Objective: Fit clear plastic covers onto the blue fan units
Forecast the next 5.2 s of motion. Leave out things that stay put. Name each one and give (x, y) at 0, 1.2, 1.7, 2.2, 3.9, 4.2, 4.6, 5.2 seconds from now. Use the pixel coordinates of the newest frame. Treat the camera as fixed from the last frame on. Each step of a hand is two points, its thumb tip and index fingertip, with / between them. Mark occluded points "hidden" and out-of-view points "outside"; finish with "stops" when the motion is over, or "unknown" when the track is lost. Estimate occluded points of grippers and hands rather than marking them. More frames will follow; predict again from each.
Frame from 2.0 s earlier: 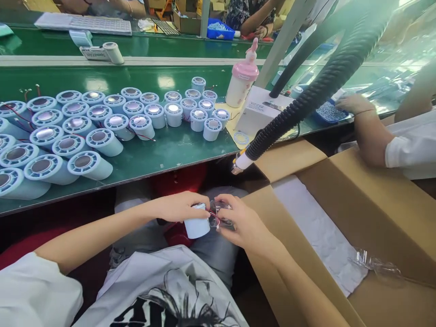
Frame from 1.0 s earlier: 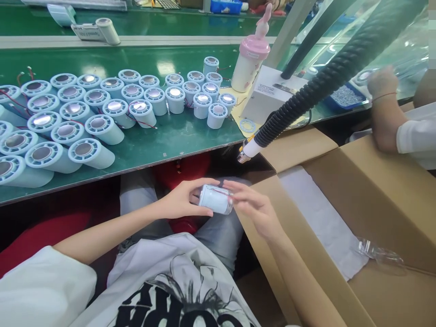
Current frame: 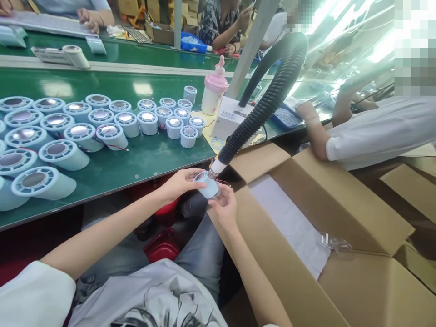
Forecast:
light blue fan unit: (207, 185) (187, 227) (187, 228) (186, 225) hidden hidden hidden hidden
clear plastic cover: (212, 189) (195, 227) (194, 228) (194, 226) hidden hidden hidden hidden
light blue fan unit: (63, 155) (63, 155) (63, 155) (63, 155) (60, 219) (122, 256) (152, 228) (159, 228)
clear plastic cover: hidden hidden hidden hidden (182, 229) (165, 218) (174, 227) (171, 226)
left hand: (207, 186)/(208, 172) (178, 251)/(195, 205) (177, 253)/(195, 206) (179, 249)/(195, 204) (74, 210)/(68, 205) (138, 223)/(147, 233) (162, 231)/(165, 216) (163, 245)/(171, 207)
right hand: (207, 199)/(218, 187) (199, 244)/(201, 215) (201, 228)/(200, 213) (203, 216)/(200, 215) (183, 233)/(175, 224) (167, 230)/(147, 214) (170, 236)/(171, 238) (176, 241)/(173, 224)

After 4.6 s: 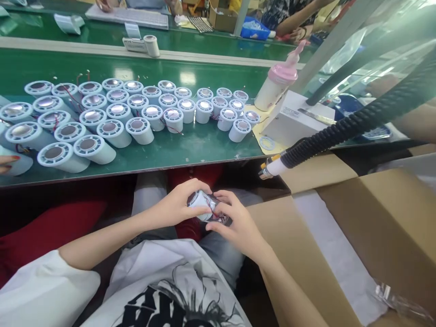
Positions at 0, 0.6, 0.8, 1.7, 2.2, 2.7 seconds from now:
light blue fan unit: (202, 205) (211, 207) (211, 212) (213, 219) stops
clear plastic cover: (217, 211) (218, 209) (219, 214) (221, 220) stops
left hand: (210, 211)/(212, 198) (210, 223)/(217, 192) (210, 231)/(220, 195) (202, 241)/(224, 200) (200, 241)/(223, 201) (202, 240)/(223, 209)
right hand: (212, 218)/(214, 220) (222, 224)/(221, 208) (221, 232)/(221, 210) (230, 222)/(227, 207) (231, 205)/(224, 213) (229, 199)/(217, 236)

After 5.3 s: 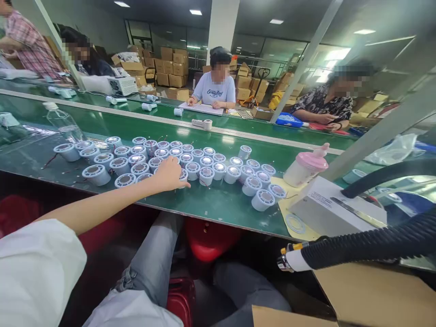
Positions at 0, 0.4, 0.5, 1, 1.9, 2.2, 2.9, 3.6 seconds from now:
light blue fan unit: (181, 176) (196, 240) (202, 260) (222, 267) (228, 284) (228, 287) (229, 293) (229, 297)
clear plastic cover: hidden (247, 310) (234, 284) (233, 284) (235, 292) (236, 296) (237, 302) (238, 307)
left hand: (190, 183)/(176, 176) (203, 222)/(206, 232) (216, 240)/(216, 255) (224, 291)/(236, 260) (217, 310)/(244, 266) (215, 317)/(245, 271) (212, 319)/(244, 274) (209, 321)/(244, 280)

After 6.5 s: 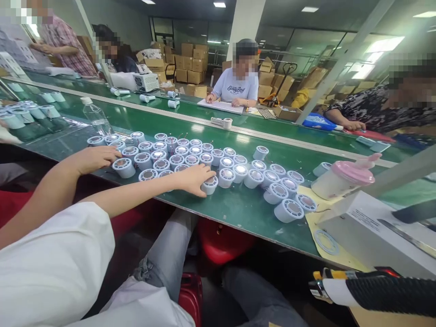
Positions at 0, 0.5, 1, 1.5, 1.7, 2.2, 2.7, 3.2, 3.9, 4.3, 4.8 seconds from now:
light blue fan unit: (209, 183) (223, 258) (243, 278) (263, 299) (266, 304) (266, 306) (280, 301) (292, 316) outside outside outside
clear plastic cover: hidden (257, 295) (262, 289) (266, 308) (267, 310) (267, 313) (281, 309) (289, 319) outside outside outside
left hand: (207, 191)/(213, 180) (236, 236)/(231, 255) unknown

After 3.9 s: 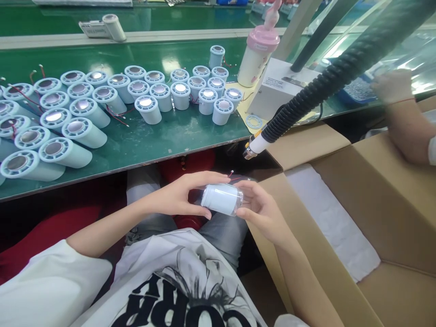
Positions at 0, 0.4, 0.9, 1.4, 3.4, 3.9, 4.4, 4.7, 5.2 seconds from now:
light blue fan unit: (148, 109) (148, 109) (148, 109) (148, 109) (148, 109) (141, 117) (172, 182) (188, 205) (203, 194)
clear plastic cover: hidden hidden hidden hidden hidden hidden (282, 201) (218, 186) (213, 195)
left hand: (211, 219)/(232, 181) (209, 222)/(231, 182) (207, 225)/(229, 186) (210, 220)/(227, 188) (136, 45)/(128, 49) (149, 120)/(136, 108) (170, 153)/(180, 172) (202, 189)/(204, 197) (205, 213)/(212, 181)
right hand: (236, 210)/(234, 187) (236, 197)/(232, 191) (238, 186)/(225, 202) (240, 185)/(218, 212) unknown

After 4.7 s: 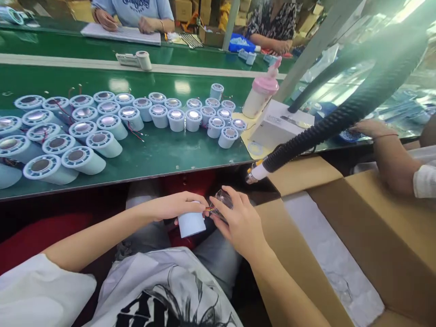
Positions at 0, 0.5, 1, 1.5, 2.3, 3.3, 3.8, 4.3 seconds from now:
light blue fan unit: (192, 221) (207, 211) (210, 212) (209, 220) (211, 223) (186, 192) (222, 203) hidden
clear plastic cover: (221, 205) (217, 214) (217, 214) (217, 221) (218, 224) (298, 250) hidden hidden
left hand: (208, 207)/(208, 215) (208, 232)/(217, 200) (209, 223)/(217, 197) (204, 242)/(220, 202) (200, 244)/(220, 204) (197, 208)/(200, 183) (236, 200)/(240, 201) unknown
right hand: (215, 213)/(208, 201) (224, 207)/(226, 222) (220, 230)/(218, 210) (219, 241)/(223, 211) (224, 222)/(223, 213) (307, 265)/(311, 253) outside (341, 256)/(343, 260)

